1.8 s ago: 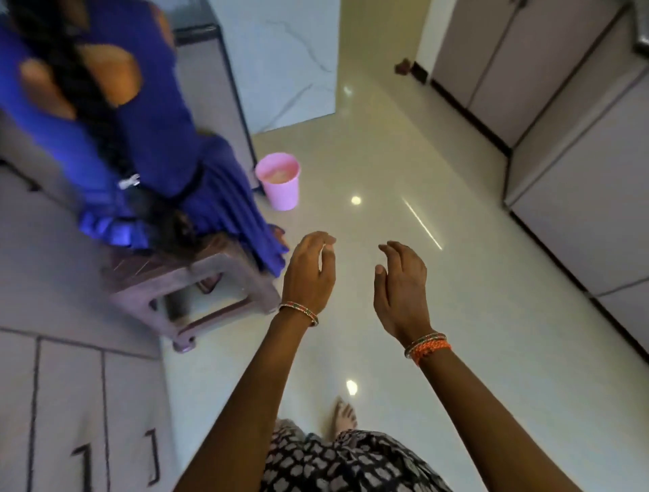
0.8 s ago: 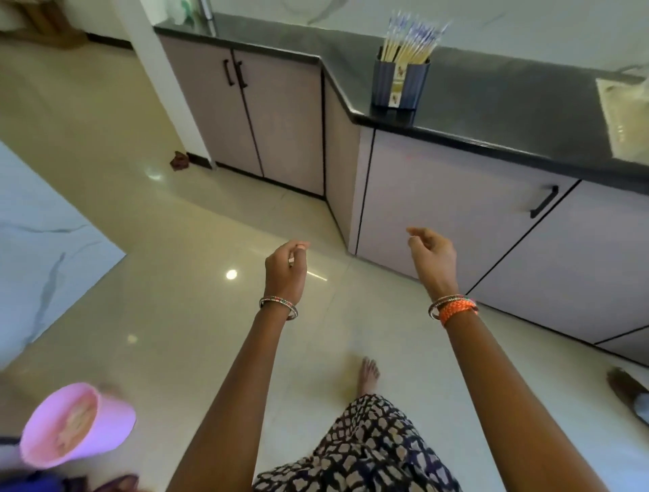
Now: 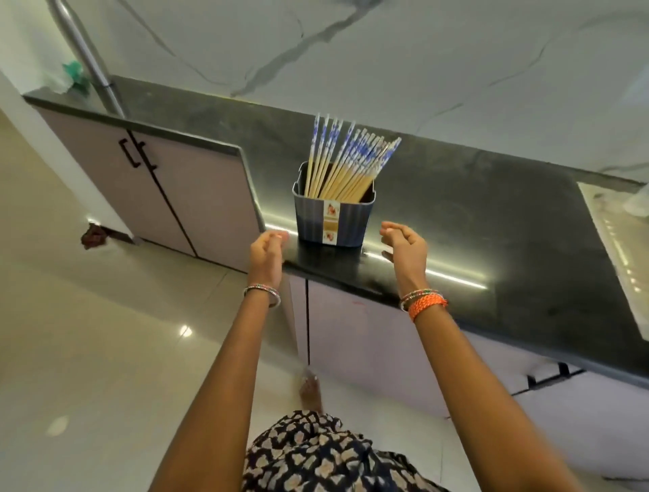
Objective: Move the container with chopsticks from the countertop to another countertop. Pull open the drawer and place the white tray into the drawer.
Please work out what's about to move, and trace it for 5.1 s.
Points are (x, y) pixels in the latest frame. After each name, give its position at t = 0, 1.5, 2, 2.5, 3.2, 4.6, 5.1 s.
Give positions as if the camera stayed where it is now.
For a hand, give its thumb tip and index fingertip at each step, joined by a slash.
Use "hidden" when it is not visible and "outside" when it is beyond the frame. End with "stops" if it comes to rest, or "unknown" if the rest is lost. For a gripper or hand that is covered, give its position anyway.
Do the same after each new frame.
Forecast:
dark ribbed plastic container: (333, 213) (199, 331) outside hidden hidden hidden hidden
bunch of blue-patterned wooden chopsticks: (347, 162) (146, 279) hidden hidden hidden hidden hidden
left hand: (281, 235)/(293, 235) (93, 359)/(117, 315) unknown
right hand: (389, 230)/(378, 224) (190, 260)/(173, 284) unknown

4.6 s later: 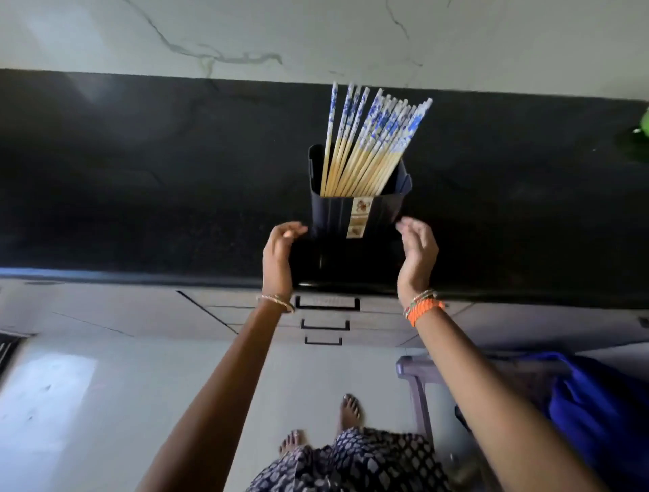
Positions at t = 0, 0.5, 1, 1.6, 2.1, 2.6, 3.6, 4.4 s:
kitchen drawer with black handle: (328, 301) (323, 302) (327, 332) (315, 488) outside (316, 473) stops
white slotted plastic tray: hidden hidden hidden (329, 335) (329, 335) (329, 335) (316, 437) (319, 461)
left hand: (292, 233)/(304, 228) (297, 326)/(308, 311) (301, 339)/(300, 311) outside outside (298, 414)/(301, 390) (265, 475)/(278, 462) (306, 331)/(334, 330)
right hand: (402, 229)/(398, 223) (319, 302)/(324, 302) (317, 345)/(323, 351) outside outside (349, 414)/(348, 380) outside/(330, 450) (426, 309)/(406, 297)

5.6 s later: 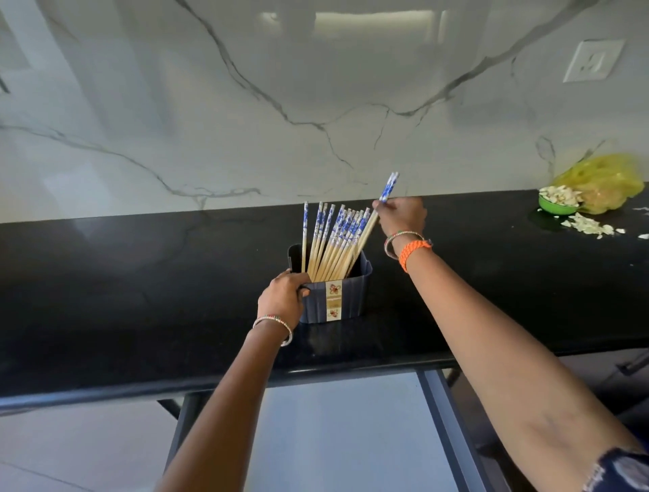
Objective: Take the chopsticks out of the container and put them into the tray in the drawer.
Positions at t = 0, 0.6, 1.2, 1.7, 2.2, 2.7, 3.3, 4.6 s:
pair of blue-patterned wooden chopsticks: (370, 223) (445, 368) outside outside outside outside stops
pair of blue-patterned wooden chopsticks: hidden hidden hidden hidden hidden hidden (357, 248) outside
left hand: (298, 286)/(306, 292) (261, 462)/(285, 437) outside outside outside (278, 437)/(264, 391) (308, 272)/(310, 263) (241, 487)/(238, 452)
right hand: (375, 202)/(376, 217) (484, 374)/(477, 371) outside outside outside (378, 378)/(376, 383) (360, 232)/(374, 251) (387, 453)/(389, 474)

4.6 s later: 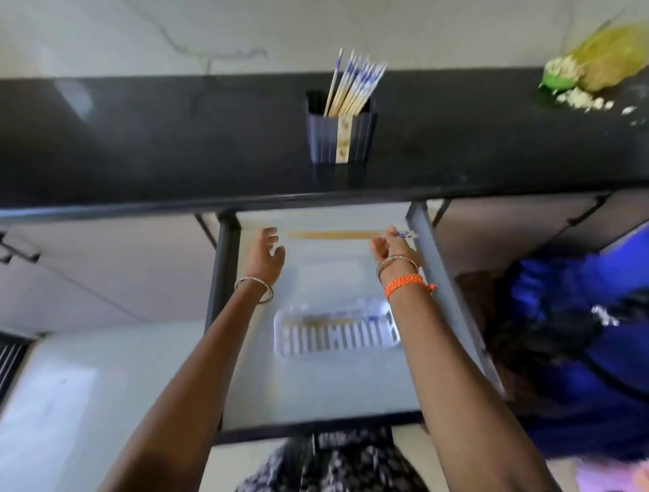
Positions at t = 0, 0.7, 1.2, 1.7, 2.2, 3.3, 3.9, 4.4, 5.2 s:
pair of blue-patterned wooden chopsticks: (351, 235) (334, 333) (331, 335) (329, 336) (327, 331) (337, 341) hidden hidden hidden
pair of blue-patterned wooden chopsticks: hidden hidden hidden hidden hidden hidden hidden (366, 92) outside
left hand: (281, 249)/(275, 233) (277, 355)/(272, 335) (278, 353)/(272, 337) (278, 352)/(272, 337) (279, 350)/(270, 336) (282, 226)/(283, 215) (328, 106)/(328, 98) (323, 108)/(326, 109) (338, 86)/(349, 86)
right hand: (384, 229)/(384, 235) (367, 328)/(373, 328) unknown

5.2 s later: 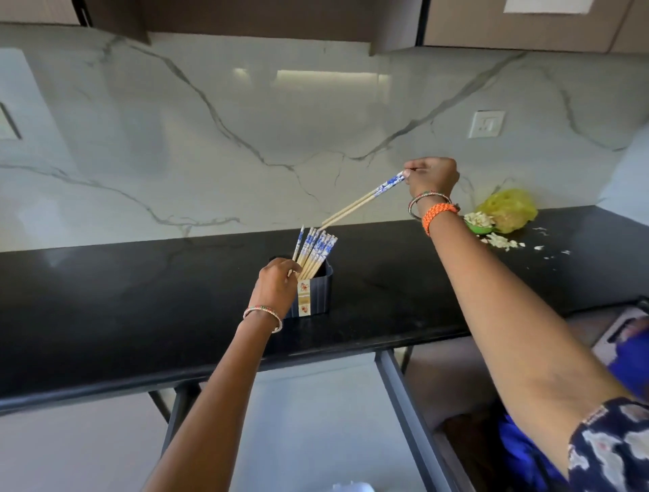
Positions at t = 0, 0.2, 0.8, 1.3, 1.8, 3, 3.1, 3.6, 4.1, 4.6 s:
pair of blue-patterned wooden chopsticks: (363, 201) (348, 272) outside outside outside hidden hidden hidden hidden hidden
pair of blue-patterned wooden chopsticks: hidden hidden hidden hidden hidden hidden hidden (322, 260) (344, 241) (316, 436)
left hand: (289, 271)/(299, 269) (265, 343)/(280, 334) outside outside outside (279, 288)/(279, 272) (287, 272)/(284, 257) (285, 273)/(291, 274) (288, 273)/(290, 263) outside/(231, 473)
right hand: (407, 176)/(404, 169) (408, 269)/(408, 259) outside outside outside (352, 263)/(344, 262) (352, 252)/(348, 254) (327, 243)/(329, 246) (373, 225)/(372, 231) (361, 443)/(366, 447)

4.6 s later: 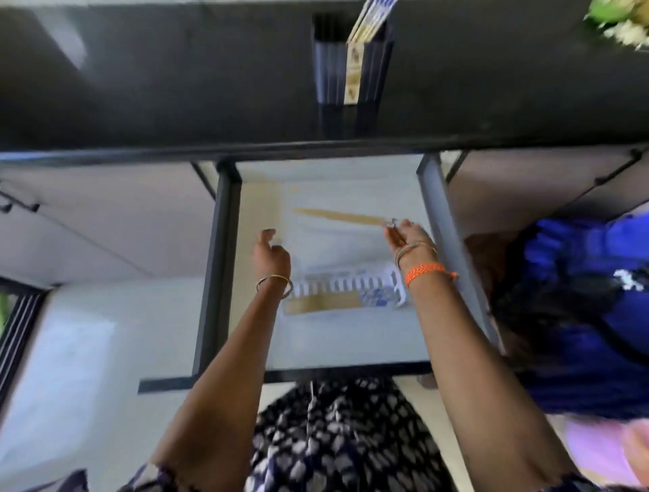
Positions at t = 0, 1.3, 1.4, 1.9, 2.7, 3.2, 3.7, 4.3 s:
pair of blue-patterned wooden chopsticks: (352, 218) (336, 283) (336, 283) (336, 283) (336, 283) (336, 283) (336, 283) hidden
pair of blue-patterned wooden chopsticks: hidden hidden hidden hidden (377, 25) outside outside (350, 239)
left hand: (273, 252)/(275, 234) (268, 251)/(269, 242) (277, 216)/(282, 203) (323, 34)/(315, 15) (333, 49)/(333, 50) (331, 45)/(334, 49) (343, 26)/(338, 36) (304, 245)/(299, 235)
right hand: (397, 225)/(403, 225) (366, 250)/(361, 233) (374, 220)/(369, 202) (415, 16)/(411, 17) outside/(387, 7) outside outside (335, 241)/(323, 231)

